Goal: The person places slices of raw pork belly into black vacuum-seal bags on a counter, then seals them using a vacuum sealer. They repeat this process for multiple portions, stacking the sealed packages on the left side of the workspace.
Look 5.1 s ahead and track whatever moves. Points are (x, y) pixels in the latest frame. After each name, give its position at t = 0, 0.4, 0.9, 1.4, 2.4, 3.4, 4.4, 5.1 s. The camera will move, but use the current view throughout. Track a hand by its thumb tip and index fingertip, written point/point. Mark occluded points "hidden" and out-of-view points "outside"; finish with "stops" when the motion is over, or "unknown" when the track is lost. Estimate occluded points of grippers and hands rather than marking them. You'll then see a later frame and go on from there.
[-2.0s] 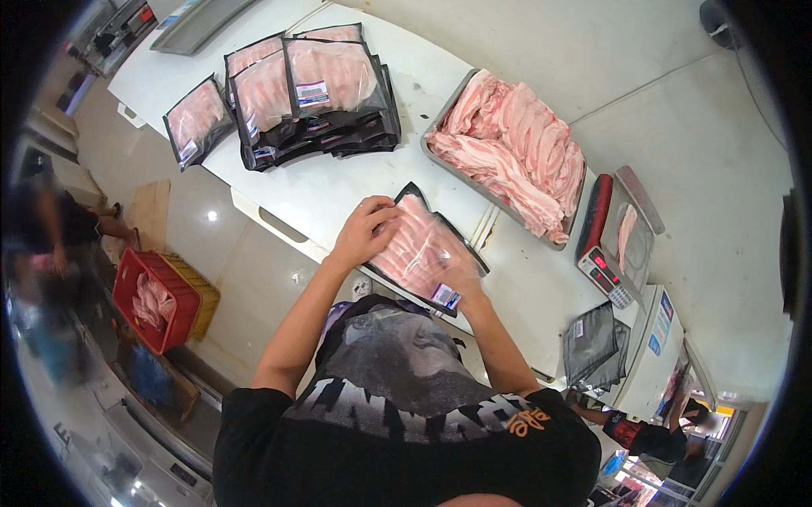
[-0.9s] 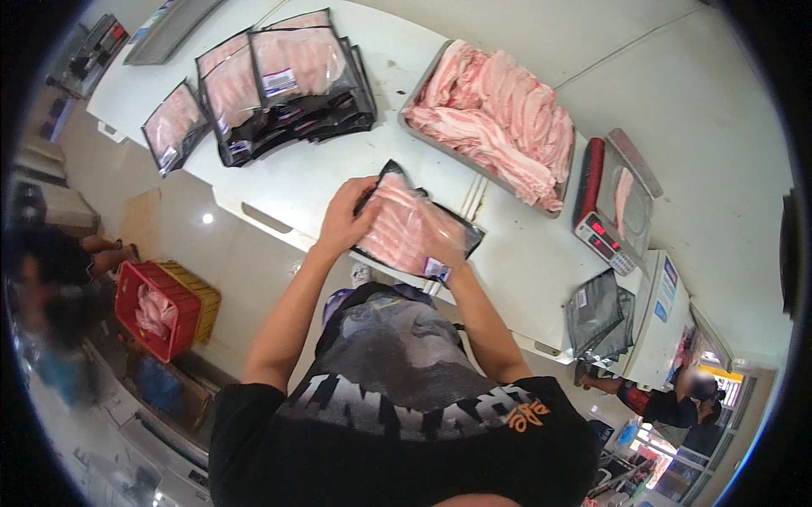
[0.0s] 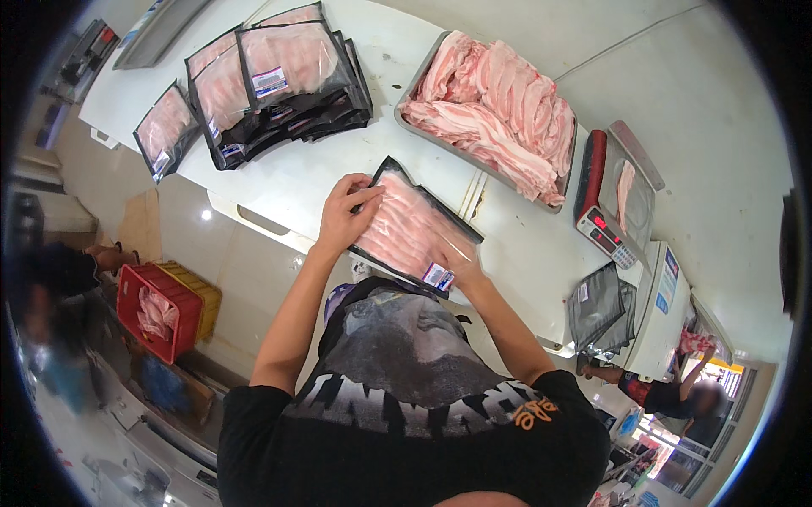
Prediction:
long pork belly slice: (624, 191) (624, 191) (624, 191) (624, 191) (639, 191) (538, 270) (504, 249) (563, 299)
thin pork belly slice: hidden hidden hidden hidden hidden (524, 265) (529, 264) (550, 270)
left hand: (377, 201)/(382, 189) (375, 202)/(384, 188) (374, 202)/(385, 188) (366, 208)/(391, 196) (352, 212)/(352, 197) (523, 262)/(521, 244) (489, 239)/(486, 220) (536, 298)/(547, 276)
right hand: (433, 246)/(427, 226) (417, 248)/(413, 226) (416, 237)/(416, 224) (419, 246)/(409, 224) (608, 209)/(620, 201) (532, 276)/(542, 256) (548, 256)/(559, 244) (539, 291)/(538, 273)

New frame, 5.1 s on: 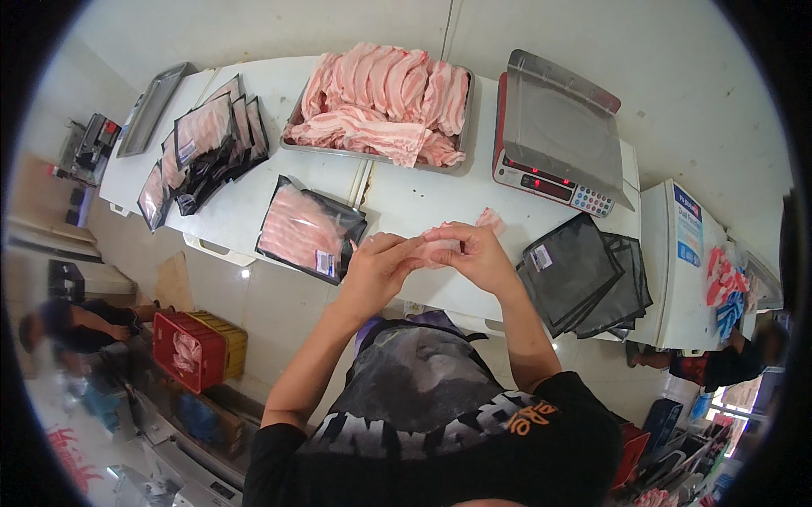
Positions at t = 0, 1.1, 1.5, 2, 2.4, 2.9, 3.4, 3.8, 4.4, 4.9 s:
black vacuum bag filled with pork slices: (308, 231) (308, 231) (308, 231) (308, 231) (308, 231) (306, 226) (298, 224) (293, 222) (318, 230) (317, 228)
long pork belly slice: (429, 252) (427, 259) (428, 241) (412, 220) (400, 238) (393, 270) (319, 223) (313, 217) (332, 216) (329, 211)
left hand: (420, 264)/(422, 235) (424, 265)/(422, 260) (420, 251)/(414, 251) (402, 208)/(409, 213) (371, 222)/(381, 224) (354, 248)/(345, 246) (350, 251)/(350, 248) (349, 252)/(347, 249) (302, 217)/(305, 201) (304, 218)/(306, 203)
right hand: (434, 258)/(427, 237) (433, 231)/(443, 243) (437, 214)/(449, 229) (425, 217)/(410, 215) (427, 256)/(407, 227) (409, 274)/(398, 252) (328, 221)/(322, 201) (323, 226)/(320, 203) (351, 222)/(349, 212) (361, 241)/(352, 230)

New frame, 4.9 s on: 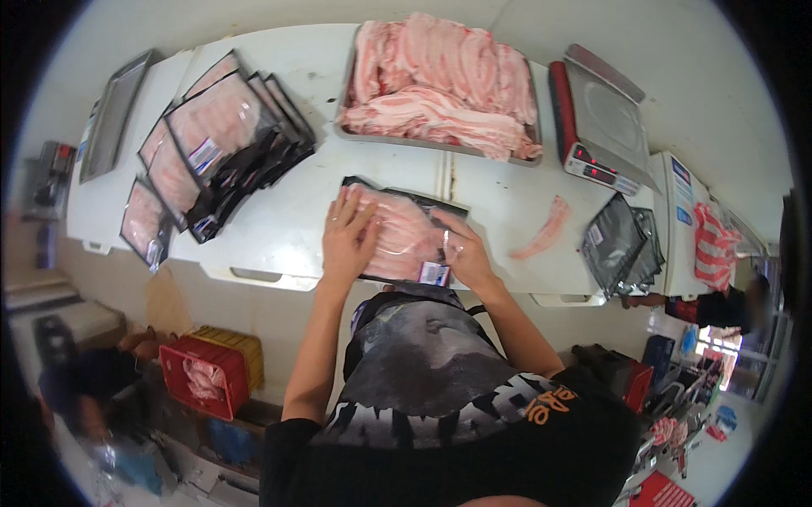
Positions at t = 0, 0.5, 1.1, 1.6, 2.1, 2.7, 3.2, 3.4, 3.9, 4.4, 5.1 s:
thin pork belly slice: (546, 233) (537, 229) (554, 239) (563, 250) (539, 259) (527, 253) (530, 265) (508, 259) (452, 260) (460, 271) (514, 283)
left hand: (375, 222)/(373, 204) (350, 237)/(349, 221) (542, 251)/(539, 212) (555, 263)/(559, 242) (531, 260)/(523, 263) (514, 234)/(516, 236) (493, 252)/(478, 243) (457, 247)/(444, 249) (447, 246)/(445, 245) (459, 258)/(452, 258) (482, 253)/(485, 254)
right hand: (444, 239)/(434, 229) (551, 208)/(561, 197) (563, 235)/(559, 211) (564, 253)/(557, 238) (571, 224)/(567, 223) (542, 266)/(529, 265) (550, 265)/(508, 244) (530, 262)/(490, 240) (446, 238)/(421, 226) (458, 258)/(440, 231) (571, 298)/(515, 254)

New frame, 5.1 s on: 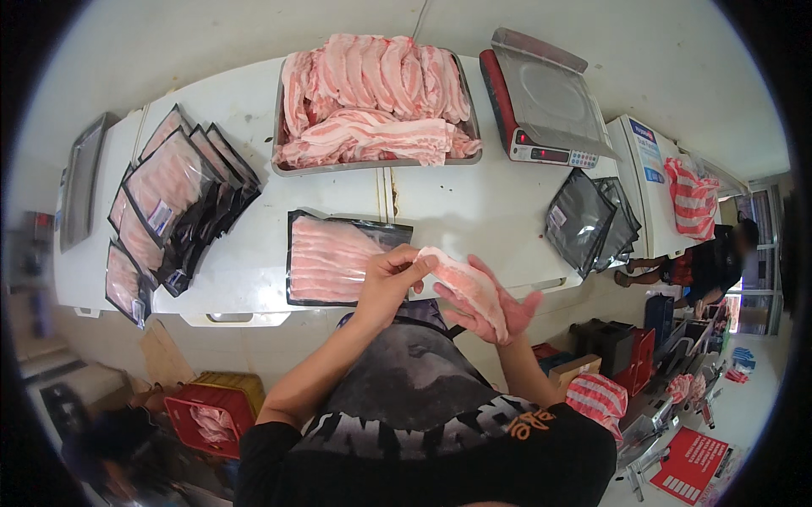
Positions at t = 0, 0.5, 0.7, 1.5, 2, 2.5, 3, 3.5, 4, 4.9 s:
thin pork belly slice: (469, 286) (463, 281) (429, 282) (369, 249) (357, 247) (348, 242) (357, 241) (357, 242) hidden hidden
left hand: (430, 263)/(435, 264) (417, 273)/(405, 271) (410, 267)/(408, 265) (407, 275)/(403, 277) (407, 276)/(406, 275) (404, 281)/(408, 277) (350, 257)/(347, 248) (337, 261)/(325, 233) (337, 257)/(334, 238) (342, 252)/(332, 231)
right hand: (531, 292)/(466, 258) (473, 289)/(454, 254) (426, 273)/(404, 247) (385, 256)/(367, 240) (383, 261)/(351, 241) (356, 249)/(320, 227) (357, 251)/(331, 230) (382, 242)/(368, 231) (392, 269)/(384, 251) (383, 270)/(376, 253)

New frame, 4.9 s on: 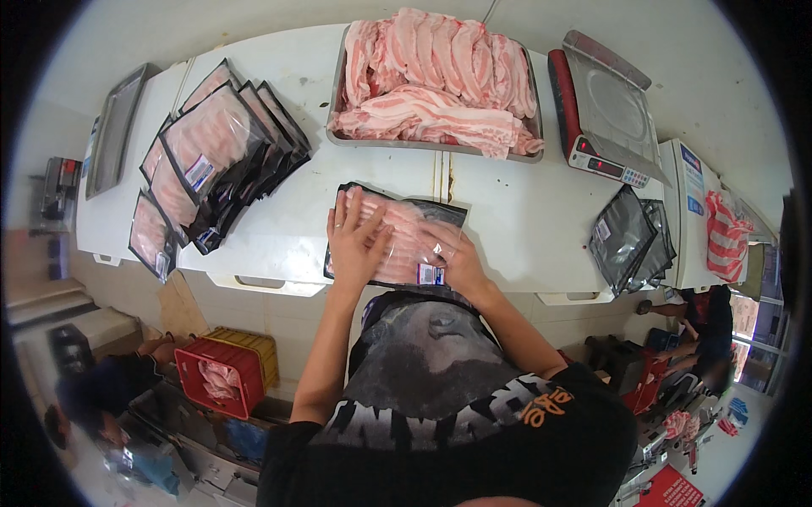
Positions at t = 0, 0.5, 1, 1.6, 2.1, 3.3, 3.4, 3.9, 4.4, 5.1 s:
black vacuum bag filled with pork slices: (395, 238) (393, 239) (393, 239) (393, 239) (380, 229) (389, 272) (377, 300) (130, 252) (149, 231) (149, 231)
left hand: (388, 230)/(381, 207) (408, 235)/(412, 214) (407, 232)/(411, 214) (391, 251)/(388, 241) (432, 260)/(444, 277) (335, 306)/(351, 340) (296, 314)/(316, 349) (124, 281)/(139, 304) (184, 269)/(201, 276) (376, 281)/(374, 289)
right hand: (426, 255)/(423, 236) (457, 252)/(454, 241) (453, 259)/(446, 250) (462, 248)/(457, 239) (431, 199)/(447, 208) (408, 201)/(425, 224) (360, 205)/(384, 227) (143, 209)/(160, 211) (230, 272)/(241, 271) (605, 242)/(612, 238)

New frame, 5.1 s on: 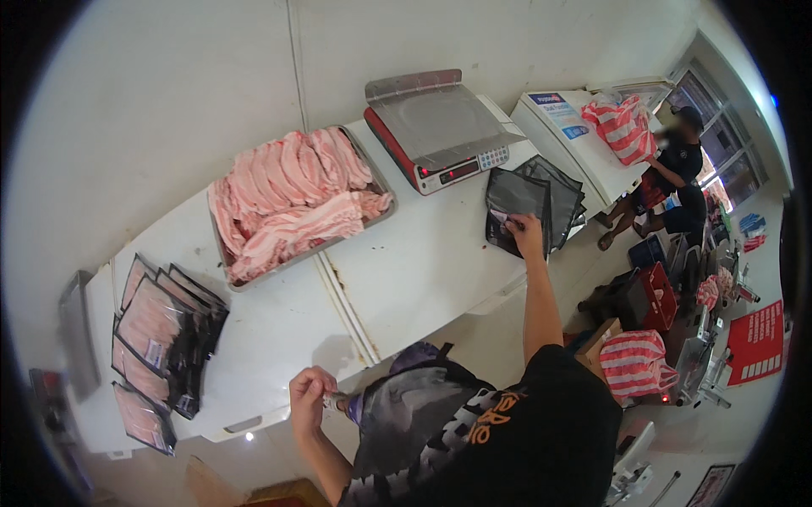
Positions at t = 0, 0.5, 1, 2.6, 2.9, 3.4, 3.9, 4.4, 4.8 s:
empty black vacuum bag with label: (518, 212) (430, 285) (330, 327) (325, 346) (406, 298) (527, 209) (534, 206) stops
empty black vacuum bag: hidden hidden hidden (299, 309) (361, 270) (286, 343) (340, 330) (329, 318) (352, 266)
bunch of pork belly slices: (324, 223) (324, 223) (324, 223) (324, 223) (324, 223) (324, 223) (328, 219) (315, 218) (369, 207)
left hand: (319, 378)/(326, 385) (386, 302)/(369, 290) (300, 355)/(264, 357) (344, 345)/(300, 307) (358, 314)/(339, 286) (287, 349)/(280, 352) (423, 318)/(393, 300) (383, 312)/(374, 308) (382, 269)/(409, 255)
right hand: (509, 225)/(513, 218) (449, 294)/(441, 294) (355, 249)/(342, 239) (324, 317)/(321, 322) (387, 279)/(381, 278) (546, 191)/(552, 179) (348, 219)/(335, 206) (313, 227)/(309, 211) (379, 215)/(373, 192)

